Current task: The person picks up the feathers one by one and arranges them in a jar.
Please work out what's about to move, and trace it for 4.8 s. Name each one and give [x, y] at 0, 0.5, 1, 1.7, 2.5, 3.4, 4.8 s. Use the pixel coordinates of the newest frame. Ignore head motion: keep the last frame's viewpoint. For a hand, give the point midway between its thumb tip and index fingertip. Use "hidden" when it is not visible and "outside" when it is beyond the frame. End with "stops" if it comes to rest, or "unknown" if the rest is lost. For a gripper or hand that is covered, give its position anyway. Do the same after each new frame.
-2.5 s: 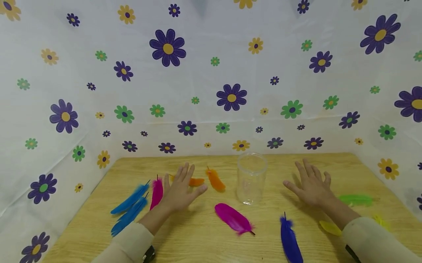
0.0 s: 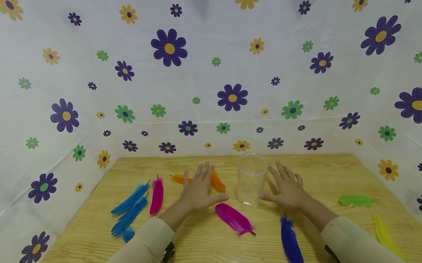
clear plastic jar: [252, 179] [252, 179] [242, 178] [241, 177] [242, 181] stops
left hand: [214, 176] [220, 178] [228, 180] [229, 181] [230, 187] stops
right hand: [254, 177] [248, 180] [243, 179] [243, 179] [241, 184] [247, 179] [256, 168]

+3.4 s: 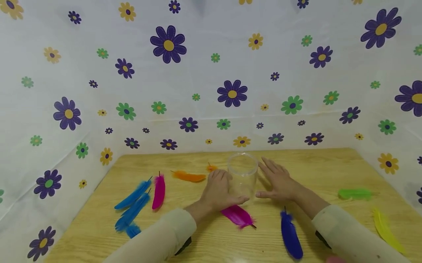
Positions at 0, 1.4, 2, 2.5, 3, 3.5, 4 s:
right hand: [247, 174] [256, 164] [267, 157] [277, 156] [285, 161] [292, 166] [300, 169]

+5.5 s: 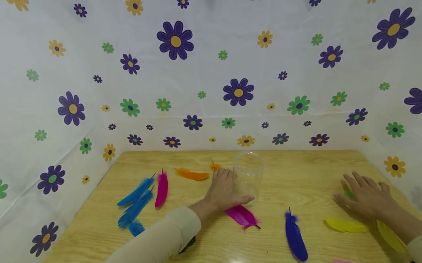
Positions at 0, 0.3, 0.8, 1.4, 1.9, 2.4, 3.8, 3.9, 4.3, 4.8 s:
green feather: [350, 195] [350, 195] [349, 193] [347, 185] [345, 179] [336, 186] [317, 183] [315, 181] [308, 175] [299, 170]
right hand: [325, 181] [328, 186] [331, 185] [333, 186] [332, 176] [323, 171] [300, 166] [298, 166] [290, 161] [282, 155]

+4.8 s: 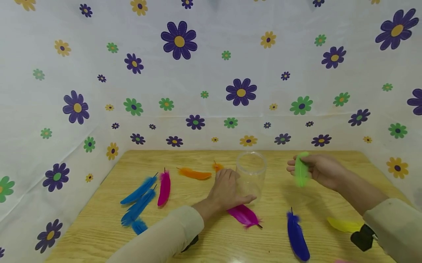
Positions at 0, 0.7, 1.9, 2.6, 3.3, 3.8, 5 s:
green feather: [301, 169] [290, 161] [266, 144] [245, 182] stops
right hand: [284, 155] [273, 148] [258, 129] [254, 137] [274, 143] [290, 149] [344, 194]

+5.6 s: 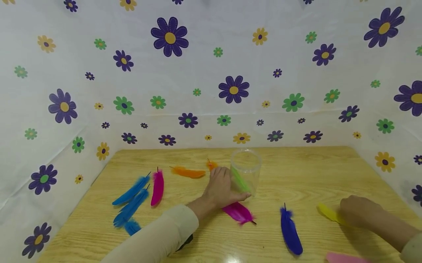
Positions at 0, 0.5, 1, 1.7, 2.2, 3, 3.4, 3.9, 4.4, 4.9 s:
yellow feather: [353, 209] [331, 188] [309, 183] [308, 183] [306, 180] [305, 171] [299, 177] [299, 176] [295, 174] [293, 169]

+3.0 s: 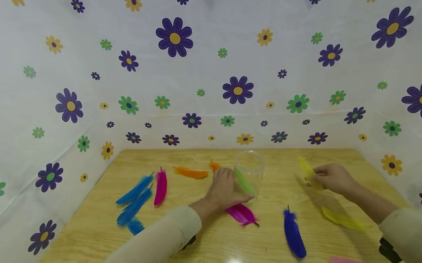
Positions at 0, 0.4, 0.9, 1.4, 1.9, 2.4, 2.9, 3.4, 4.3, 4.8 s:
yellow feather: [309, 172] [303, 179] [303, 178] [299, 176] [297, 171] [296, 172] [291, 172] [289, 177] [281, 153] [276, 145]
right hand: [297, 174] [290, 173] [290, 168] [286, 169] [282, 169] [280, 168] [277, 168] [274, 171] [269, 151] [263, 139]

